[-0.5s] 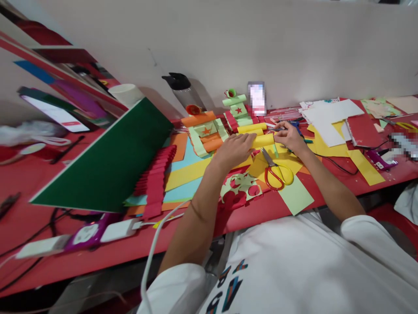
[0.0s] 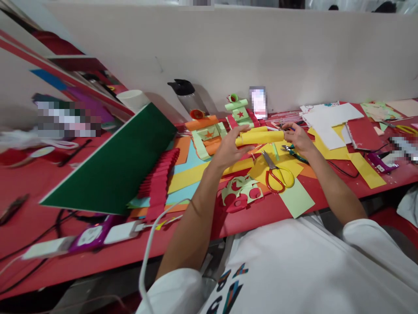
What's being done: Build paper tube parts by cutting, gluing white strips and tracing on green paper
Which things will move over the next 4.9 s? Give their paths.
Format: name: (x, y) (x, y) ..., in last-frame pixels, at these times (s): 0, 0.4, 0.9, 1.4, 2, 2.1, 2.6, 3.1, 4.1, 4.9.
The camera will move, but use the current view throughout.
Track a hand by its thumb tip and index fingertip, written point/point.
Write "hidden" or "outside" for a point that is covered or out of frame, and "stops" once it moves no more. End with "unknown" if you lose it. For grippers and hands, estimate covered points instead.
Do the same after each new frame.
yellow paper tube: (261, 137) (264, 138) (260, 136) (258, 137) (270, 147) (270, 147) (270, 147) (271, 149) (262, 141) (259, 137)
left hand: (255, 147)/(249, 127) (261, 147)/(252, 131) (258, 141)/(249, 122) (266, 140)/(251, 122) (273, 154)/(270, 139) (274, 154)/(271, 139) (272, 154)/(270, 140) (270, 155)/(271, 141) (266, 140)/(259, 134) (263, 140)/(253, 124)
right hand: (282, 137)/(284, 129) (281, 138)/(283, 130) (278, 140)/(279, 134) (261, 148)/(262, 137) (264, 155)/(260, 141) (264, 156)/(260, 142) (266, 154)/(262, 142) (267, 154)/(262, 141) (264, 152)/(267, 139) (265, 149)/(269, 133)

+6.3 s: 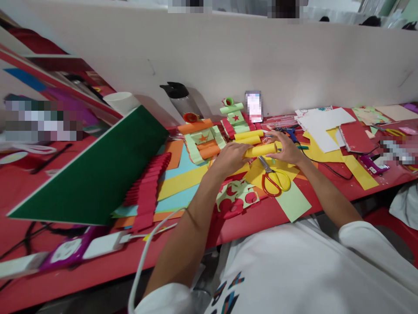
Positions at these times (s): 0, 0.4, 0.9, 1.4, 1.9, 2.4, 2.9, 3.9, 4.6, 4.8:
yellow paper tube: (259, 150) (253, 146) (256, 149) (249, 140) (245, 145) (240, 149) (240, 153) stops
left hand: (251, 157)/(254, 148) (246, 154)/(246, 145) (246, 153)/(249, 144) (239, 149)/(240, 139) (235, 153)/(237, 144) (229, 156)/(232, 147) (229, 160)/(231, 151) (231, 161)/(232, 152) (236, 155)/(235, 152) (237, 155)/(235, 152)
right hand: (264, 157)/(264, 135) (277, 137)/(277, 125) (271, 145)/(270, 145) (278, 137)/(279, 140) (275, 143)/(278, 143) (278, 140)/(276, 143) (275, 141)/(280, 142) (271, 156)/(269, 156) (308, 133)/(307, 130) (314, 138)/(322, 130)

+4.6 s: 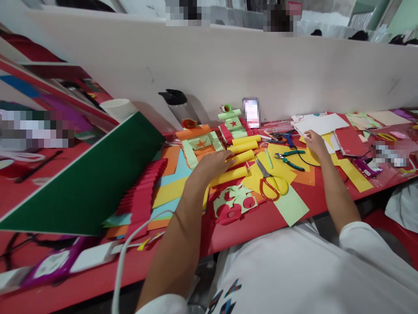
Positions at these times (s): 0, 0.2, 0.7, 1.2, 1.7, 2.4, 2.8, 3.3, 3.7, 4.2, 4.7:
yellow paper tube: (240, 159) (241, 158) (241, 158) (239, 157) (236, 158) (236, 158) (241, 156) (243, 158) (234, 158) (244, 147) (228, 162)
white L-shaped sheet: (320, 125) (321, 124) (322, 123) (321, 107) (317, 104) (297, 114) (301, 107) (304, 107) (306, 106) (307, 106) (299, 105)
left hand: (234, 160)/(232, 157) (234, 160)/(233, 157) (235, 162)/(234, 158) (231, 161)/(232, 154) (251, 163)/(249, 163) (252, 165)/(254, 158) (247, 150)/(247, 151) (244, 157)/(244, 154) (228, 159)/(231, 153) (241, 154)/(243, 152) (251, 152)/(253, 154)
right hand: (304, 138)/(303, 134) (310, 142)/(318, 135) (309, 141)/(319, 132) (307, 132)/(316, 122) (302, 128)/(309, 119) (288, 131)/(298, 135) (292, 131)/(300, 134) (294, 130)/(302, 132) (293, 131)/(302, 133) (292, 133)/(299, 135) (286, 133)/(295, 137)

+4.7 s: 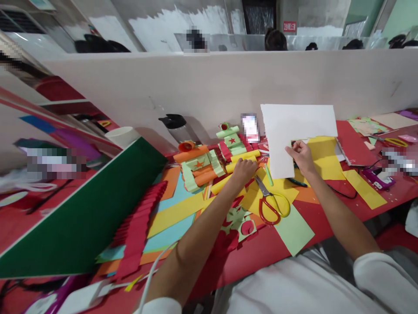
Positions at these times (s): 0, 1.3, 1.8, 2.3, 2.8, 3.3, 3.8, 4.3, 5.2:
white L-shaped sheet: (292, 123) (305, 135) (307, 135) (306, 139) (303, 139) (308, 139) (310, 139) (312, 137) (310, 134)
left hand: (252, 167)/(254, 169) (259, 168)/(255, 172) (258, 168)/(253, 173) (257, 166)/(254, 169) (259, 171)/(259, 176) (263, 173)/(260, 177) (263, 173)/(259, 177) (262, 172)/(259, 174) (259, 170)/(255, 174)
right hand: (286, 147)/(296, 150) (276, 150)/(280, 153) (275, 152)/(278, 157) (275, 155)/(277, 162) (258, 170)/(262, 172) (257, 182)/(258, 176) (259, 182)/(260, 177) (257, 179)/(260, 174) (257, 178)/(258, 174)

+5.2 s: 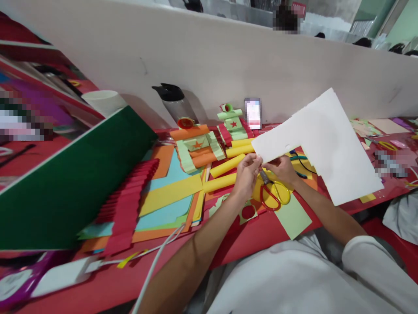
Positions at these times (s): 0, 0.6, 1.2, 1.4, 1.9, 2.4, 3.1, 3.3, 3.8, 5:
white L-shaped sheet: (320, 127) (293, 113) (291, 117) (293, 118) (293, 116) (300, 123) (288, 111) (289, 112) (290, 116) (309, 143)
light green pen: hidden hidden hidden (265, 169) (262, 163) (265, 155) (262, 156) (262, 156) (260, 160) (272, 150)
left hand: (266, 157)/(259, 161) (242, 143)/(235, 149) (245, 145)/(238, 148) (247, 147)/(240, 150) (245, 146)/(239, 149) (250, 149)/(245, 153) (242, 145)/(236, 150) (242, 145)/(236, 150) (243, 146)/(238, 151) (262, 155)/(258, 160)
right hand: (260, 165)/(260, 162) (265, 167)/(266, 164) (266, 168)/(264, 170) (268, 167)/(260, 169) (260, 166)/(260, 166) (265, 159)/(263, 159) (263, 160)/(261, 162) (263, 161)/(260, 160) (259, 163)/(257, 166) (265, 151)/(264, 151)

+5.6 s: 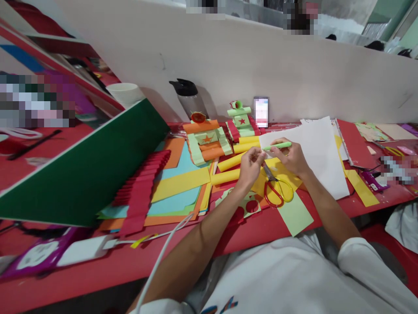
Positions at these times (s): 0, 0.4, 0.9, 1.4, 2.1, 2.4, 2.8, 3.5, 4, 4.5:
white L-shaped sheet: (315, 143) (316, 143) (316, 143) (316, 143) (308, 120) (286, 95) (323, 114) (315, 112) (297, 119) (275, 108)
light green pen: (278, 147) (280, 146) (279, 148) (281, 145) (298, 144) (283, 151) (288, 144) (292, 145) (285, 153) (287, 156)
left hand: (269, 152)/(265, 158) (268, 152)/(265, 157) (268, 153)/(264, 157) (269, 153)/(265, 157) (258, 147)/(255, 151) (248, 141)/(244, 146) (268, 149)/(266, 153) (265, 163)/(265, 161) (270, 153)/(268, 152) (262, 147)/(259, 147)
right hand: (271, 148)/(270, 149) (272, 147)/(272, 148) (271, 149)/(270, 149) (273, 147)/(273, 148) (289, 144)/(283, 142) (274, 151)/(277, 158) (276, 142)/(283, 154) (284, 147)/(289, 155) (276, 158)/(282, 164) (277, 159)/(273, 157)

